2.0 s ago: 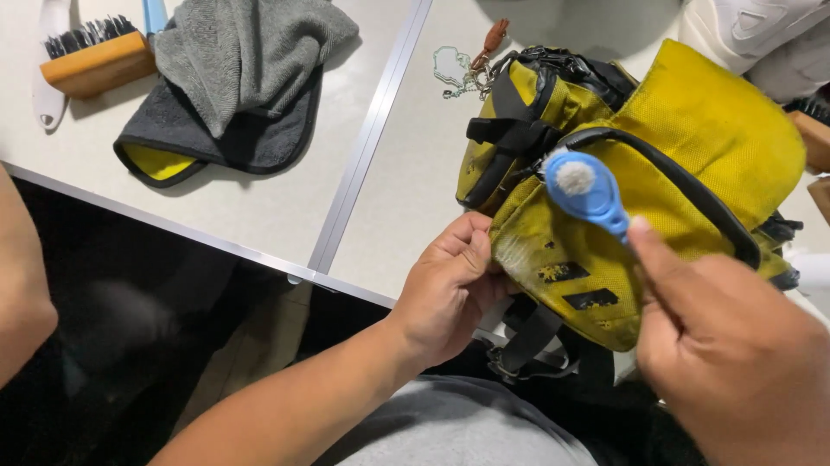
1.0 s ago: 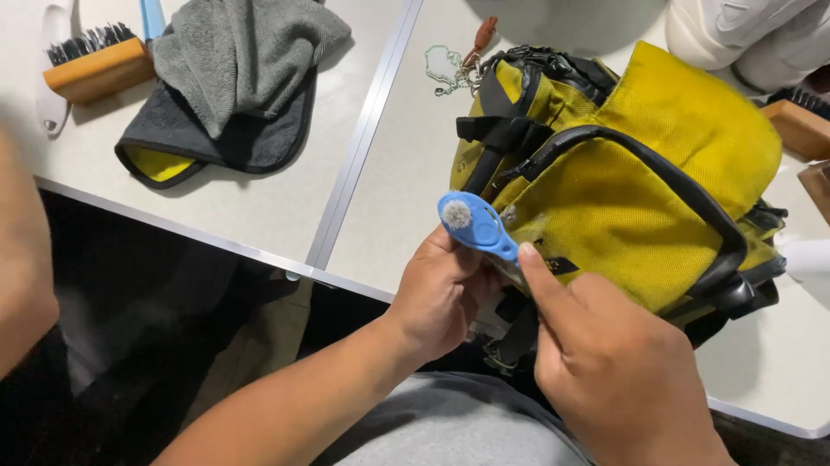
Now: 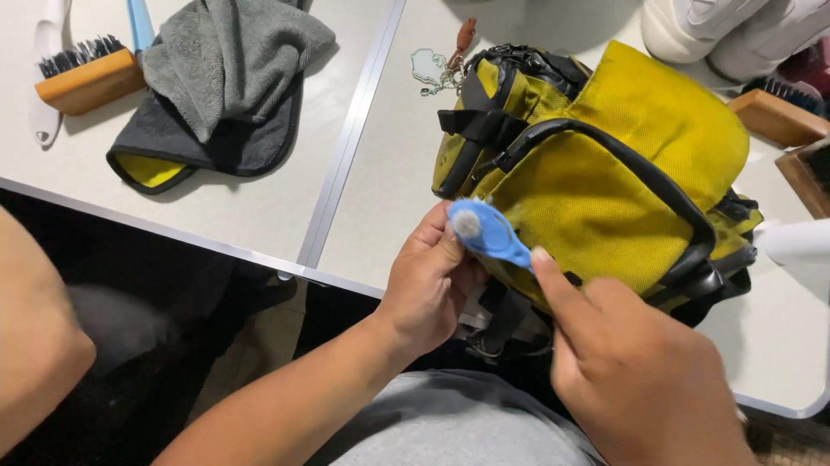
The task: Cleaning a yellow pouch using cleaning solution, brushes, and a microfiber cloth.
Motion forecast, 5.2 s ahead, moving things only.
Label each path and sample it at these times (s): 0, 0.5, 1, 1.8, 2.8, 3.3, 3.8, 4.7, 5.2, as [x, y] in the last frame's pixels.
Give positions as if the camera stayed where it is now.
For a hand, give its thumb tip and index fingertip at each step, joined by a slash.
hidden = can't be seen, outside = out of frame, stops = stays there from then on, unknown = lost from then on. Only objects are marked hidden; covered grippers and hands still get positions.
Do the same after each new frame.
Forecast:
blue long-handled scrub brush: [519, 255] [563, 292] [572, 307] [584, 328] [593, 253] [534, 225] [503, 265] [558, 254] [564, 240]
left hand: [468, 222]/[481, 215] [459, 220]/[468, 230] [459, 217]/[469, 228] [455, 216]/[469, 229] [475, 231]/[484, 228] [474, 227]/[487, 224] [472, 225]/[482, 222] [470, 220]/[484, 217] [475, 223]/[490, 217]
right hand: [573, 331]/[538, 260] [626, 374]/[593, 294] [636, 373]/[594, 304] [644, 404]/[596, 320] [608, 312]/[545, 208] [615, 312]/[549, 212] [591, 340]/[517, 261] [642, 340]/[575, 238] [585, 303]/[523, 204]

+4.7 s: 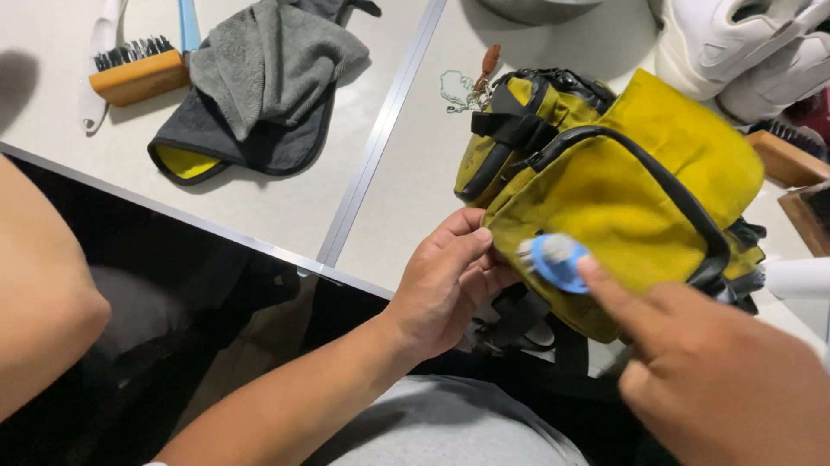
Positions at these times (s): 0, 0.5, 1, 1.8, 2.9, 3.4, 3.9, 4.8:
blue long-handled scrub brush: [568, 269] [576, 254] [548, 268] [553, 263] [527, 237] [573, 251] [593, 249] [596, 228]
yellow pouch with black trim: [612, 201] [618, 190] [622, 199] [624, 206] [639, 203] [627, 207] [633, 201] [630, 194]
right hand: [646, 355]/[585, 255] [593, 315]/[539, 218] [648, 357]/[565, 260] [633, 346]/[566, 252] [604, 310]/[543, 228] [653, 330]/[589, 237] [616, 301]/[560, 217] [611, 278]/[562, 190]

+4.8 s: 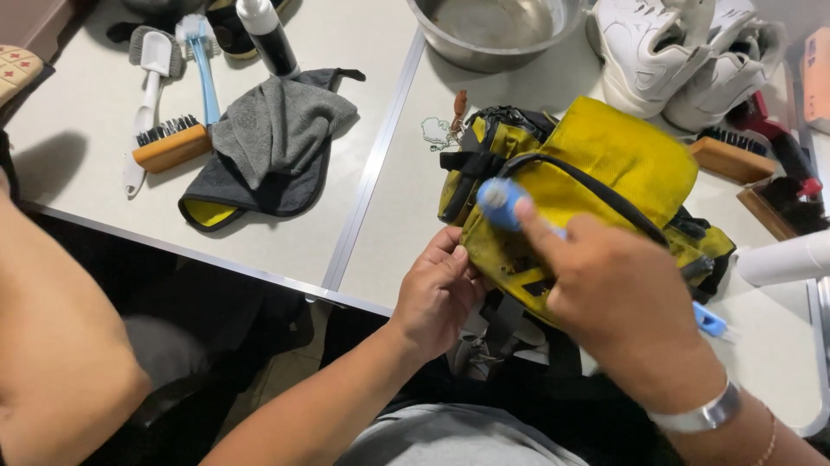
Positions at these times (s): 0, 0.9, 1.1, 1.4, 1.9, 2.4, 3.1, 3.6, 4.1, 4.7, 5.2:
blue long-handled scrub brush: [555, 232] [601, 174] [565, 173] [557, 178] [562, 168] [566, 177] [529, 238] [539, 264] [553, 252] [707, 136] [703, 248]
yellow pouch with black trim: [581, 201] [570, 224] [566, 224] [564, 226] [562, 223] [559, 224] [551, 210] [554, 213] [557, 210] [570, 219] [569, 221]
left hand: [465, 247]/[473, 244] [488, 265]/[480, 240] [494, 269]/[484, 238] [497, 272]/[483, 239] [497, 268]/[484, 235] [495, 270]/[483, 235] [500, 277]/[483, 235] [501, 280]/[483, 235] [498, 276]/[480, 235] [495, 273]/[481, 233] [511, 284]/[463, 222]
right hand: [574, 274]/[522, 203] [630, 174]/[624, 172] [609, 165]/[617, 182] [592, 154]/[600, 202] [606, 143]/[606, 183] [588, 147]/[607, 202] [576, 213]/[575, 246] [578, 249]/[582, 268] [574, 238]/[594, 266] [713, 134]/[725, 131] [712, 279]/[720, 255]

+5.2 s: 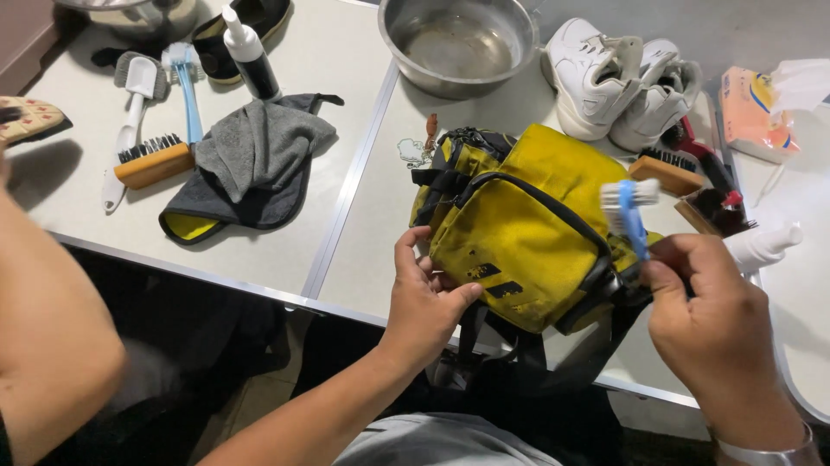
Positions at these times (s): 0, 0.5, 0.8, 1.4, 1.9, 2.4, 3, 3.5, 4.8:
blue long-handled scrub brush: [641, 246] [683, 326] [687, 283] [666, 293] stops
white foam pump bottle: [757, 249] [757, 249] [757, 249] [745, 258] [764, 252] [545, 283] [501, 263] [763, 252] [687, 193]
yellow pouch with black trim: [529, 228] [534, 229] [537, 232] [540, 229] [536, 231] [516, 229] [510, 220] [525, 231] [536, 225]
left hand: [481, 286]/[436, 232] [456, 236]/[450, 251] [455, 236]/[456, 251] [447, 251]/[451, 248] [444, 247]/[452, 249] [440, 248]/[446, 247] [444, 246]/[446, 246] [442, 248]/[445, 248] [463, 276]/[450, 245]
right hand: [653, 274]/[657, 253] [683, 335]/[673, 307] [670, 289]/[666, 274] [775, 261]/[791, 245] [789, 222]/[773, 233] [526, 319]/[531, 238] [492, 294]/[495, 240] [736, 255]/outside [681, 246]/[709, 224]

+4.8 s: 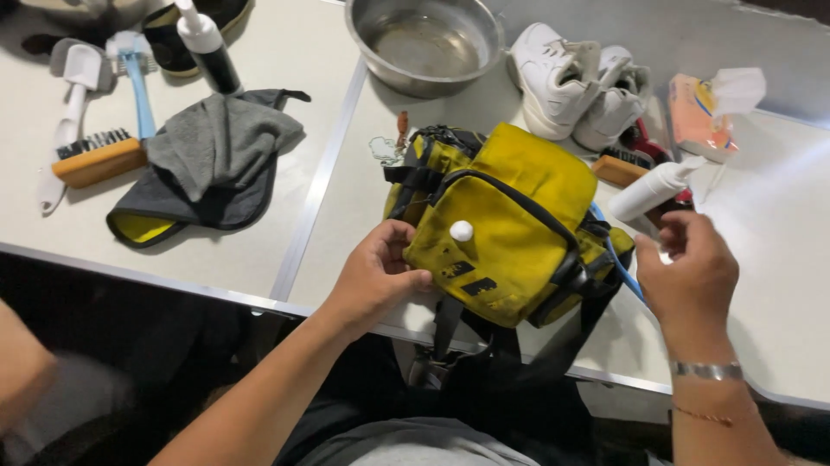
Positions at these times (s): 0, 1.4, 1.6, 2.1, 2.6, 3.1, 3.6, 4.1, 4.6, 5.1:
blue long-handled scrub brush: [619, 264] [502, 285] [540, 283] [498, 284] [563, 301] [516, 309] [557, 258] [497, 290] [551, 274] [543, 300]
left hand: [435, 276]/[421, 245] [416, 259]/[418, 248] [413, 255]/[420, 247] [408, 248]/[418, 245] stops
right hand: [640, 241]/[664, 219] [527, 331]/[504, 287] [565, 320]/[548, 282] [522, 321]/[499, 284] [599, 332]/[573, 291] [545, 348]/[518, 306] [583, 285]/[566, 253] [526, 326]/[498, 286] [568, 320]/[555, 269] [576, 338]/[547, 292]

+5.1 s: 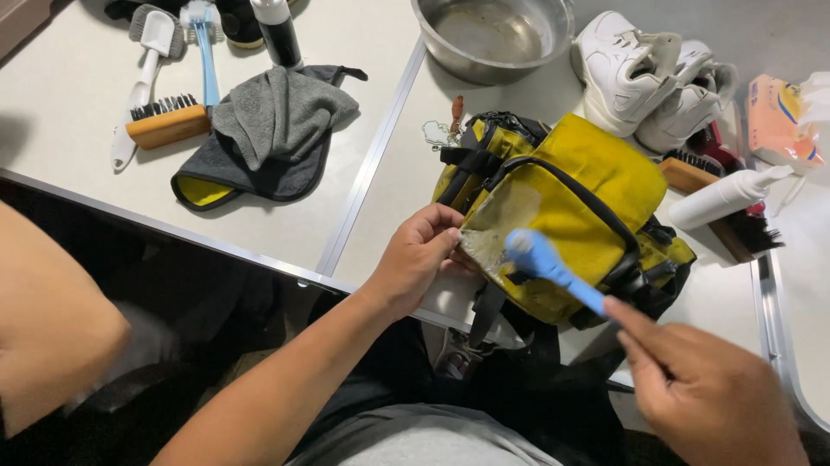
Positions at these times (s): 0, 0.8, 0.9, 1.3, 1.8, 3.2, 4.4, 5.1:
blue long-handled scrub brush: [598, 303] [580, 339] [626, 310] [608, 331] [639, 318] [532, 289] [588, 311] [551, 250]
right hand: [634, 347]/[607, 295] [620, 391]/[593, 342] [662, 346]/[643, 303] [634, 391]/[612, 328] [666, 369]/[649, 320] [558, 328]/[540, 290] [635, 369]/[601, 316] [580, 302]/[561, 257]

